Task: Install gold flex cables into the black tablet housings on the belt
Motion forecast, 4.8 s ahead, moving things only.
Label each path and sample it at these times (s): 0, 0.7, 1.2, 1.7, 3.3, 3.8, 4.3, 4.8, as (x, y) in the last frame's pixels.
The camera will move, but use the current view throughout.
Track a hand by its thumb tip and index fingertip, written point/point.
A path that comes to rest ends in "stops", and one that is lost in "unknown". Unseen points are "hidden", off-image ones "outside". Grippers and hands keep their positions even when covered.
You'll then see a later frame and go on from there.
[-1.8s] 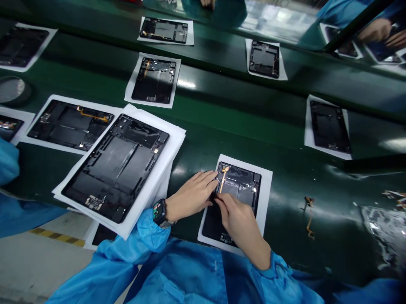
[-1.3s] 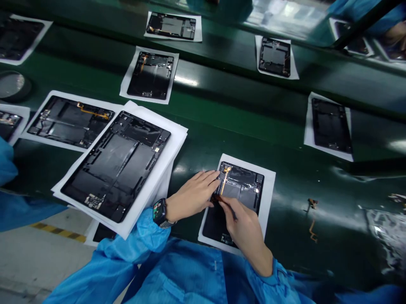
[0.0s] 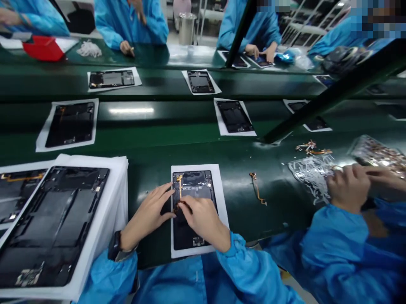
black tablet housing on white sheet: (194, 209) (182, 174) (171, 119) (114, 121) stops
black tablet housing on white sheet: (234, 117) (234, 117) (234, 117) (228, 116) (215, 207) (213, 198) (210, 195) (209, 194)
gold flex cable: (180, 188) (168, 163) (140, 144) (101, 117) stops
gold flex cable: (256, 188) (258, 187) (253, 182) (253, 182) hidden (196, 174) (192, 171) (192, 170)
left hand: (174, 211)/(177, 191) (180, 141)/(178, 144) (186, 95)/(183, 90) (225, 142)/(226, 140) (208, 206)/(202, 184) (191, 188)/(193, 186) (194, 181)/(195, 182) (195, 184)/(198, 180)
right hand: (183, 203)/(181, 204) (259, 169)/(259, 169) (252, 173)/(251, 176) (252, 173)/(253, 177) unknown

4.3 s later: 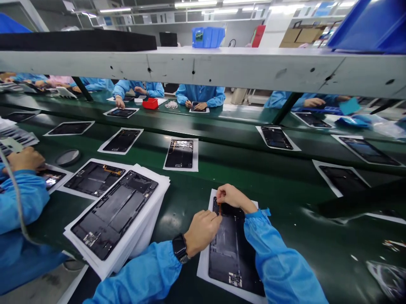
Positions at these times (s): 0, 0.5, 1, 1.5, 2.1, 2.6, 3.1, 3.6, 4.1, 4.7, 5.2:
left hand: (219, 221)/(220, 222) (219, 224)/(223, 222) (218, 224)/(220, 222) (219, 226)/(222, 225) (219, 228)/(223, 226) (220, 229)/(222, 227) (220, 235)/(223, 228) (216, 240)/(222, 232) (197, 203)/(193, 207) (205, 221)/(208, 214) (214, 244)/(215, 211)
right hand: (219, 201)/(218, 200) (218, 201)/(223, 197) (219, 205)/(221, 198) (220, 203)/(222, 198) (219, 203)/(223, 197) (219, 203)/(223, 197) (231, 197)/(224, 201) (235, 213)/(237, 219) (223, 230)/(222, 230) (218, 229)/(217, 231) (219, 229)/(217, 229)

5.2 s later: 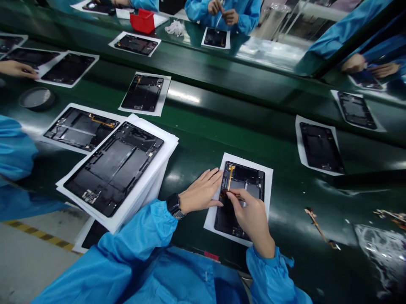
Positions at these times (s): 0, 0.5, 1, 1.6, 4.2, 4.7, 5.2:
black tablet housing on white sheet: (240, 202) (239, 202) (239, 203) (238, 202) (180, 97) stops
black tablet housing on white sheet: (322, 148) (322, 148) (322, 148) (322, 148) (336, 138) (343, 203) (290, 269)
gold flex cable: (230, 179) (230, 179) (231, 180) (230, 178) (170, 88) stops
gold flex cable: (320, 230) (320, 230) (320, 230) (320, 230) (294, 202) (345, 226) hidden
left hand: (222, 205)/(229, 176) (222, 205)/(226, 178) (222, 206)/(225, 179) (221, 206)/(226, 179) (284, 158)/(286, 151) (263, 195)/(263, 189) (224, 241)/(222, 232)
right hand: (231, 194)/(228, 193) (228, 193)/(226, 193) (230, 192)/(229, 194) (228, 193)/(227, 196) (326, 203)/(312, 201) (369, 232)/(357, 221) unknown

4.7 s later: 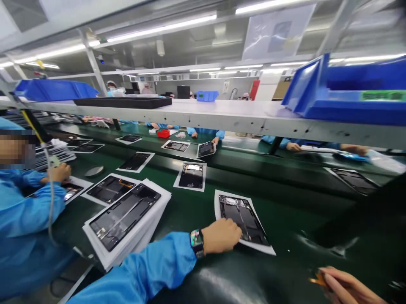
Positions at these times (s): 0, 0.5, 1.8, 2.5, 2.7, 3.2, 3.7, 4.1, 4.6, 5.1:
black tablet housing on white sheet: (244, 220) (212, 257) (204, 246) (205, 245) (205, 244) (215, 237) (216, 234) (216, 236) (213, 236) (203, 240)
gold flex cable: (317, 279) hidden (207, 227) (207, 228) (207, 228) (210, 230) (210, 229) (210, 229) (209, 225) (203, 227)
left hand: (234, 241)/(234, 236) (198, 288)/(197, 277) (202, 242)/(208, 241) (204, 245)/(206, 247) (205, 247)/(208, 248) (205, 249)/(209, 249) (207, 248)/(210, 249) (207, 250)/(210, 250) (203, 254)/(209, 249) (199, 257)/(204, 253)

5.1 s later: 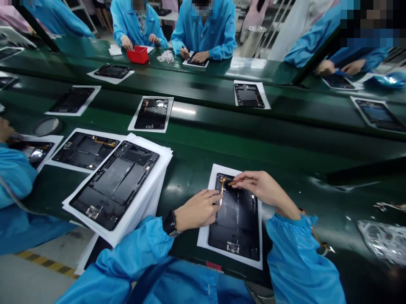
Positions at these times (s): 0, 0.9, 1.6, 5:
black tablet housing on white sheet: (235, 216) (229, 214) (229, 213) (188, 123)
black tablet housing on white sheet: (115, 183) (115, 183) (115, 183) (124, 189)
gold flex cable: (222, 189) (216, 188) (213, 188) (176, 115)
left hand: (216, 213)/(220, 209) (212, 208)/(217, 197) (212, 210)/(218, 197) (154, 154)/(151, 151)
right hand: (235, 183)/(235, 183) (225, 208)/(218, 207) (222, 210)/(217, 206) unknown

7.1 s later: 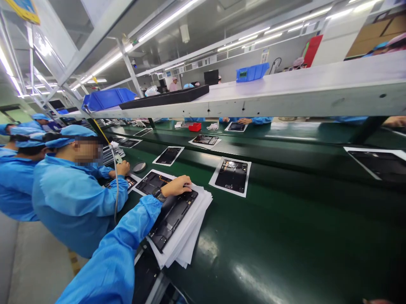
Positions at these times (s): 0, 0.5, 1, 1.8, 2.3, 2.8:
black tablet housing on white sheet: (171, 217) (174, 214) outside outside stops
left hand: (192, 190)/(190, 188) (196, 177)/(197, 180) (311, 252)/(292, 250) outside/(344, 300) outside outside

